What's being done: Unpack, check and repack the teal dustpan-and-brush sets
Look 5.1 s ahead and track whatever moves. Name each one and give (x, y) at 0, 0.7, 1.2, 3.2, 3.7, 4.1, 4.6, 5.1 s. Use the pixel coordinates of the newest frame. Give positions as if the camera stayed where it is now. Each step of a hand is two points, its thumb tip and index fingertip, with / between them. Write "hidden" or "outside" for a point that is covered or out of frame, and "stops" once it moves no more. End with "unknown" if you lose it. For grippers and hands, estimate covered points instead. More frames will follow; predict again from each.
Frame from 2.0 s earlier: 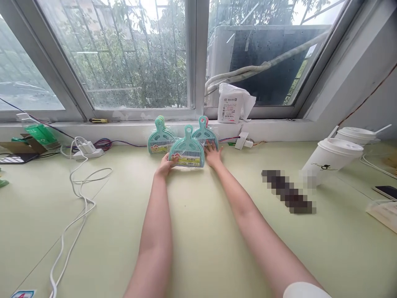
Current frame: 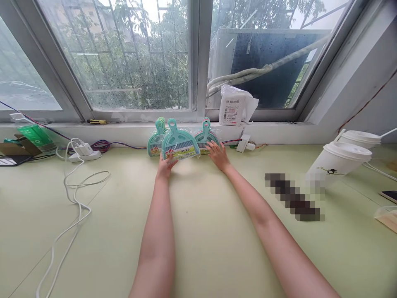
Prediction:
teal dustpan: (179, 142) (197, 160) (203, 166) (221, 175) (218, 180) (212, 178) (206, 181) (221, 182)
teal hand brush: (179, 143) (197, 162) (204, 169) (222, 175) (219, 180) (214, 178) (207, 182) (229, 186)
clear plastic bag: (179, 144) (201, 166) (211, 177) hidden (132, 191) (140, 192) stops
colourful paper label: (182, 152) (210, 184) (222, 199) (240, 196) (234, 198) (230, 200) (280, 203) (280, 203)
left hand: (173, 154)/(166, 148) (191, 175)/(183, 168) (198, 179)/(189, 176) unknown
right hand: (210, 154)/(206, 147) (221, 174)/(213, 172) (223, 185)/(217, 180) (232, 183)/(237, 179) (230, 186)/(234, 180) (227, 185)/(229, 180) (244, 172)/(233, 179) (243, 175)/(234, 181)

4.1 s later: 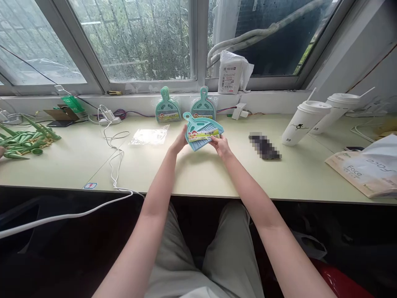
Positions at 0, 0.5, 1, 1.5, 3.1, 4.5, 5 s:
teal dustpan: (201, 132) (197, 134) (206, 132) (186, 143) (219, 148) (208, 139) (191, 128)
teal hand brush: (202, 132) (198, 135) (210, 134) (226, 150) (219, 147) (209, 140) (192, 129)
colourful paper label: (204, 135) (238, 138) (238, 138) (238, 138) (238, 138) (238, 138) (218, 141)
left hand: (187, 125)/(189, 127) (186, 126)/(188, 127) (200, 128)/(203, 124) (172, 137)/(173, 138) unknown
right hand: (211, 136)/(213, 132) (226, 128)/(218, 134) (219, 124)/(215, 131) (223, 139)/(224, 141) (209, 146)/(210, 145) (218, 129)/(219, 134) (229, 144)/(222, 142)

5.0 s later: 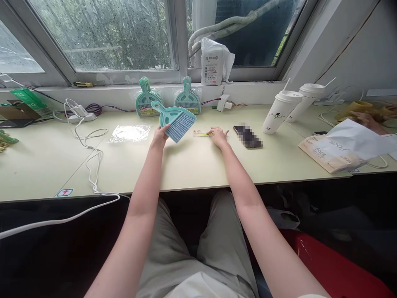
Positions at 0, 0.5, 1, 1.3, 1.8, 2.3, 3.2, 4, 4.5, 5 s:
teal dustpan: (176, 122) (172, 126) (179, 128) (189, 125) (190, 121) (190, 122) (191, 123) (193, 128) (193, 135) (191, 134)
teal hand brush: (177, 123) (174, 127) (180, 129) (191, 126) (191, 122) (191, 123) (192, 124) (195, 128) (194, 135) (192, 134)
clear plastic bag: (130, 133) (130, 133) (130, 133) (130, 133) (130, 133) (130, 133) (132, 133) (166, 131) (163, 127) (160, 128)
colourful paper label: (203, 134) (207, 135) (206, 124) (195, 128) (195, 125) (195, 126) (197, 125) (200, 129) (201, 134) (198, 132)
left hand: (171, 124)/(170, 122) (169, 128)/(167, 124) (176, 128)/(174, 124) (186, 124)/(187, 122) (187, 129)/(183, 120) (188, 131)/(185, 122) (161, 136)/(159, 127) (166, 137)/(172, 139) (170, 137)/(166, 136) (163, 138)/(164, 136)
right hand: (215, 136)/(208, 135) (202, 137)/(200, 133) (205, 125)/(205, 120) (188, 134)/(189, 122) (193, 126)/(198, 120) (195, 128)/(197, 126) (198, 128)/(200, 123) (202, 132)/(202, 124) (204, 136)/(201, 129) (201, 135)/(199, 130)

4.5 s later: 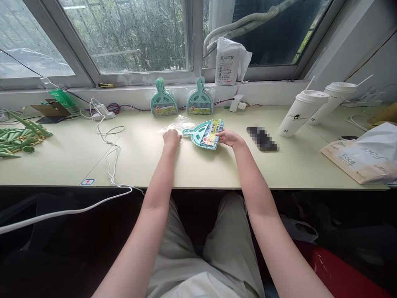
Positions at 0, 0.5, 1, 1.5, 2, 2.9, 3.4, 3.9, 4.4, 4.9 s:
teal dustpan: (204, 135) (202, 133) (200, 130) (203, 118) (197, 121) (208, 111) (208, 113) (190, 118) (199, 123) (204, 123)
teal hand brush: (206, 135) (204, 133) (201, 131) (204, 119) (198, 122) (208, 113) (209, 115) (190, 120) (200, 124) (205, 125)
clear plastic bag: (176, 126) (173, 127) (175, 120) (176, 106) (185, 104) (208, 110) (209, 115) (190, 120) (199, 123) (204, 125)
colourful paper label: (213, 133) (210, 132) (206, 131) (210, 123) (202, 127) (211, 119) (212, 122) (193, 126) (201, 129) (206, 133)
left hand: (181, 135)/(178, 134) (175, 137)/(176, 135) (184, 126)/(186, 127) (179, 116)/(164, 112) (180, 117)/(187, 117) (206, 129)/(209, 123) (203, 127)/(202, 121) (183, 125)/(186, 123) (189, 131)/(193, 129) (197, 129)/(197, 128)
right hand: (216, 135)/(212, 129) (213, 135)/(211, 129) (206, 134)/(208, 127) (209, 127)/(213, 123) (204, 127)/(206, 123) (212, 122)/(215, 115) (213, 124)/(217, 117) (218, 130)/(217, 118) (218, 121)/(215, 123) unknown

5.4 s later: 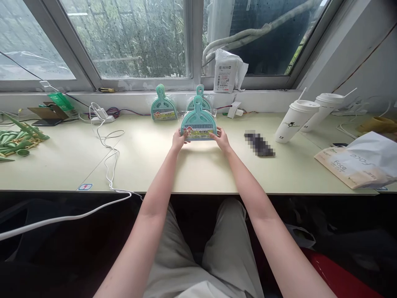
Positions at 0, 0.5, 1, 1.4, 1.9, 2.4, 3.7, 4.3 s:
teal dustpan: (198, 123) (172, 119) (162, 111) (162, 111) (162, 107) stops
teal hand brush: (198, 125) (172, 122) (163, 113) (162, 112) (162, 109) stops
clear plastic bag: (198, 125) (172, 121) (163, 112) (162, 112) (162, 109) stops
colourful paper label: (199, 133) (173, 128) (163, 119) stops
teal dustpan: (200, 99) (200, 99) (200, 99) (200, 99) (200, 99) (196, 106) (170, 126) (172, 125)
teal hand brush: (200, 99) (200, 99) (200, 99) (200, 99) (200, 99) (195, 107) (171, 126) (173, 125)
clear plastic bag: (200, 99) (200, 99) (200, 99) (200, 99) (200, 99) (196, 108) (170, 127) (172, 126)
colourful paper label: hidden (198, 117) (198, 117) (198, 117) (198, 117) (197, 116) (174, 132) (176, 132)
left hand: (190, 132)/(188, 131) (163, 127)/(163, 129) (152, 118)/(153, 119) (152, 114)/(148, 113) (144, 114)/(143, 112) (157, 119)/(159, 118) (161, 128)/(164, 128) (166, 129)/(169, 127)
right hand: (211, 132)/(213, 128) (186, 129)/(185, 126) (176, 118)/(175, 117) (174, 115)/(176, 114) (206, 114)/(211, 113) (212, 116)/(211, 116) (197, 122)/(198, 118) (194, 123)/(190, 121)

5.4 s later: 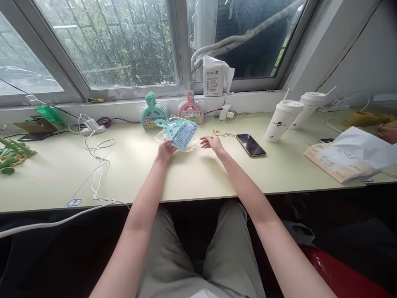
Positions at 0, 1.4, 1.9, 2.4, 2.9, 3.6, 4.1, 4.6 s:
teal dustpan: (179, 132) (190, 139) (197, 140) (176, 134) (188, 151) (206, 159) stops
teal hand brush: (181, 133) (191, 140) (200, 141) (202, 142) (221, 151) (208, 154) stops
clear plastic bag: (176, 135) (138, 144) stops
left hand: (173, 139)/(173, 134) (181, 134)/(180, 131) (195, 142)/(194, 133) (168, 134)/(167, 127) (174, 143)/(174, 145) (189, 147)/(191, 145) (190, 150)/(194, 151) (190, 152)/(192, 154)
right hand: (204, 134)/(201, 140) (208, 134)/(208, 131) (198, 135)/(201, 135) (201, 135)/(202, 135) (214, 147)/(217, 145) (198, 150)/(200, 149) stops

